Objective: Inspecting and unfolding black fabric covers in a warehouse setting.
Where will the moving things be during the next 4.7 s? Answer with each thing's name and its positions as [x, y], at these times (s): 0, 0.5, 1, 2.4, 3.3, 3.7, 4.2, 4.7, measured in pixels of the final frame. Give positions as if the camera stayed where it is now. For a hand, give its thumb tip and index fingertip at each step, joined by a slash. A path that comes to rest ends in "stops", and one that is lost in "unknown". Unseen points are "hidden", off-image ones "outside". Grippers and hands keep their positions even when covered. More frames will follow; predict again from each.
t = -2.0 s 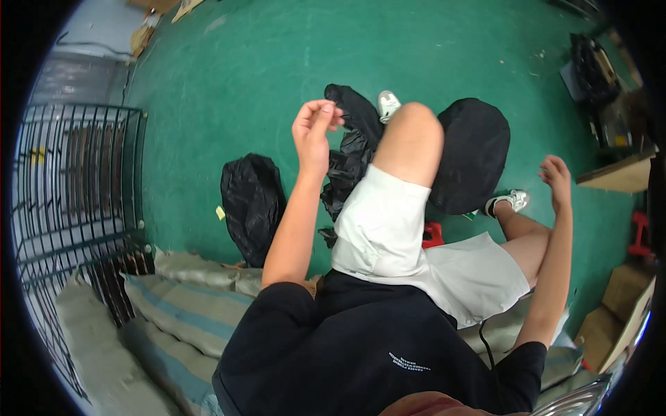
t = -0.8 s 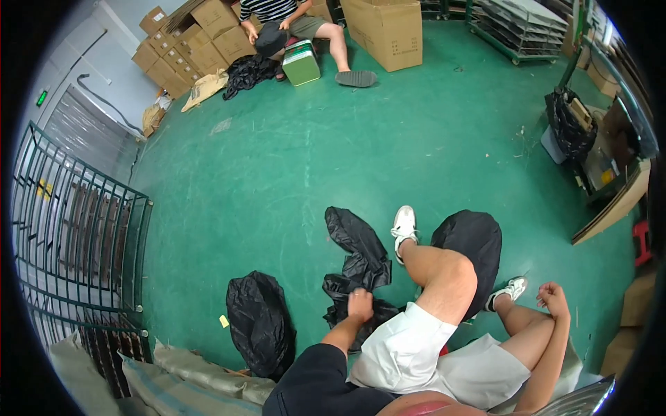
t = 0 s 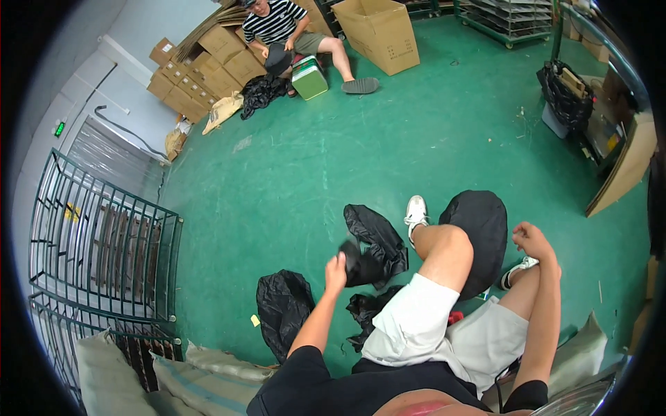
black fabric cover: [360, 266] [500, 179] [500, 174] [507, 183] [511, 181] [521, 197] [510, 193] [503, 188]
left hand: [342, 254]/[343, 264] [463, 135]/[492, 148] [494, 170]/[489, 151] [478, 158]/[484, 159] [466, 144]/[487, 151] [494, 171]/[494, 167] [464, 146]/[492, 160] [463, 148]/[480, 147]
right hand: [515, 239]/[516, 235] [496, 227]/[495, 206] [510, 186]/[504, 177] [536, 174]/[529, 170] [548, 182]/[538, 170] [551, 182]/[541, 170] [543, 176]/[530, 175] [563, 176]/[533, 165]

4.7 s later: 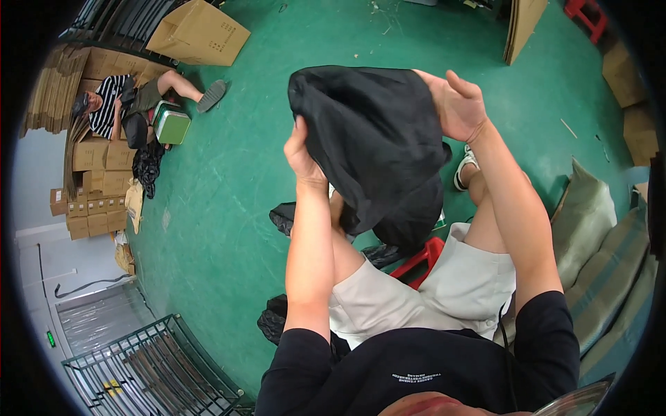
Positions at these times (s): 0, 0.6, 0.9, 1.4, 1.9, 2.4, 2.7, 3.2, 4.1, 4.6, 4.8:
black fabric cover: [369, 135] [380, 117] [368, 86] [386, 110] [368, 112] [379, 107] [385, 111] [357, 88] [402, 173] [405, 169] [391, 176]
left hand: [298, 119]/[320, 98] [313, 99]/[349, 98] [307, 101]/[340, 94] [360, 115]/[357, 92] [313, 109]/[324, 99] [331, 109]/[339, 107] [309, 110]/[321, 106] [286, 102]/[295, 91] [380, 190]/[371, 193] [374, 194]/[377, 203] [369, 211]/[370, 222]
right hand: [449, 63]/[399, 73] [422, 81]/[410, 64] [446, 59]/[425, 48] [452, 59]/[424, 47] [428, 70]/[410, 60] [407, 87]/[401, 65] [419, 75]/[417, 55] [421, 62]/[418, 42] [440, 181]/[445, 174] [438, 185]/[441, 175] [426, 203]/[431, 206]

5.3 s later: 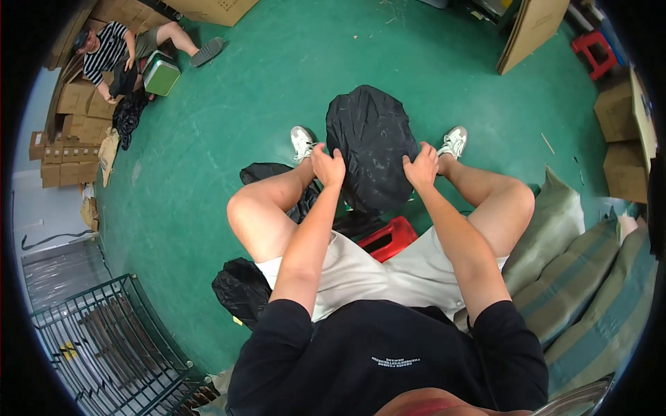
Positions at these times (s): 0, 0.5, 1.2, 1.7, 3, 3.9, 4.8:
black fabric cover: [370, 148] [370, 139] [369, 150] [364, 179] stops
black fabric cover: hidden hidden hidden hidden [326, 257] [314, 254] [212, 202]
left hand: [336, 149]/[321, 144] [342, 116]/[327, 112] [366, 169]/[339, 170] [318, 120]/[293, 116] [316, 252]/[291, 255] [319, 255]/[311, 253] [192, 172]/[189, 191]
right hand: [407, 157]/[424, 143] [370, 117]/[376, 96] [397, 156]/[418, 148] [452, 131]/[453, 121] [498, 133]/[500, 132] [480, 120]/[482, 120] [437, 122]/[437, 112]

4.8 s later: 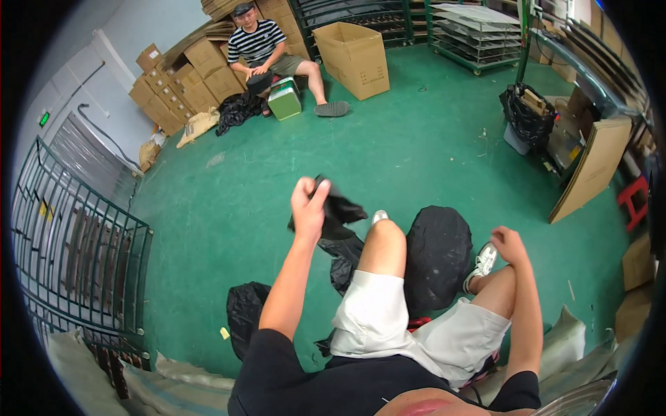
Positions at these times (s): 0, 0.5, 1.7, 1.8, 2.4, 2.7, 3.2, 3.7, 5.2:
black fabric cover: [333, 211] [438, 182] [446, 205] [447, 202] [446, 201] [455, 221] [456, 214] [446, 200] [450, 209]
left hand: [326, 183]/[312, 193] [450, 165]/[442, 153] [423, 167]/[429, 173] [421, 166]/[428, 172] [436, 182]/[429, 172] [456, 203]/[463, 184] [446, 187]/[449, 185] [430, 169]/[423, 187] [445, 179]/[451, 180]
right hand: [492, 240]/[494, 234] [442, 207]/[450, 179] [470, 185]/[466, 183] [467, 188]/[466, 181] [473, 201]/[466, 196] [474, 196]/[465, 197] [481, 193]/[463, 194] [459, 202]/[464, 192] [475, 207]/[471, 196]

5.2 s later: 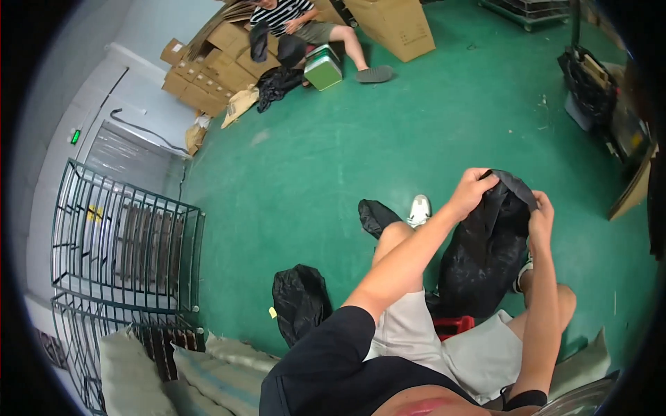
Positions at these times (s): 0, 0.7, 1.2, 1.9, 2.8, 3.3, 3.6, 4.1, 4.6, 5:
black fabric cover: [499, 213] [489, 234] [521, 219] [515, 208] [517, 210] [497, 203] [509, 203] [518, 198] [514, 199] [522, 173]
left hand: [495, 177]/[502, 178] [480, 170]/[484, 178] [491, 199]/[495, 202] [471, 164]/[478, 169] [459, 164]/[487, 166] [455, 165]/[468, 159] [443, 147]/[463, 144] [481, 175]/[494, 175] [471, 169]/[478, 170] [487, 150]/[487, 133]
right hand: [529, 206]/[525, 193] [544, 214]/[526, 210] [561, 200]/[543, 191] [568, 200]/[553, 194] [574, 202]/[562, 196] [551, 230]/[533, 200] [568, 213]/[546, 201] [566, 200]/[552, 188] [557, 193]/[550, 189] [570, 180]/[569, 170]

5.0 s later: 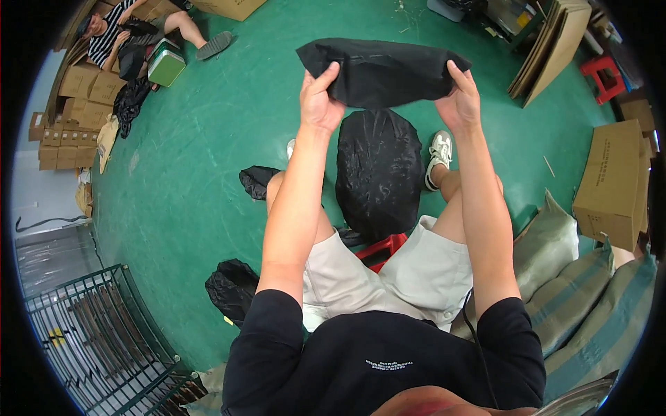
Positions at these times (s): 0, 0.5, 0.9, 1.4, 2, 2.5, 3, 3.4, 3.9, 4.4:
black fabric cover: [385, 73] [378, 164] [372, 167] [376, 172] [354, 159] stops
black fabric cover: [344, 238] [344, 238] [344, 238] [344, 238] [344, 238] [344, 238] [354, 240] [350, 239] [247, 162] [371, 105]
left hand: [335, 64]/[330, 48] [342, 158]/[341, 166] [338, 188]/[338, 195] [344, 197]/[340, 201] [400, 233]/[391, 218] [277, 244]/[277, 245] [338, 282]/[333, 274] [303, 269]/[306, 272] [185, 187]/[199, 173] [364, 110]/[377, 75]
right hand: [452, 64]/[448, 54] [414, 161]/[413, 165] [409, 192]/[410, 198] [413, 199]/[421, 200] [415, 140]/[421, 130] [432, 153]/[424, 140] [477, 148]/[478, 142] [476, 150]/[478, 144] [430, 147]/[426, 142] [396, 90]/[395, 67]

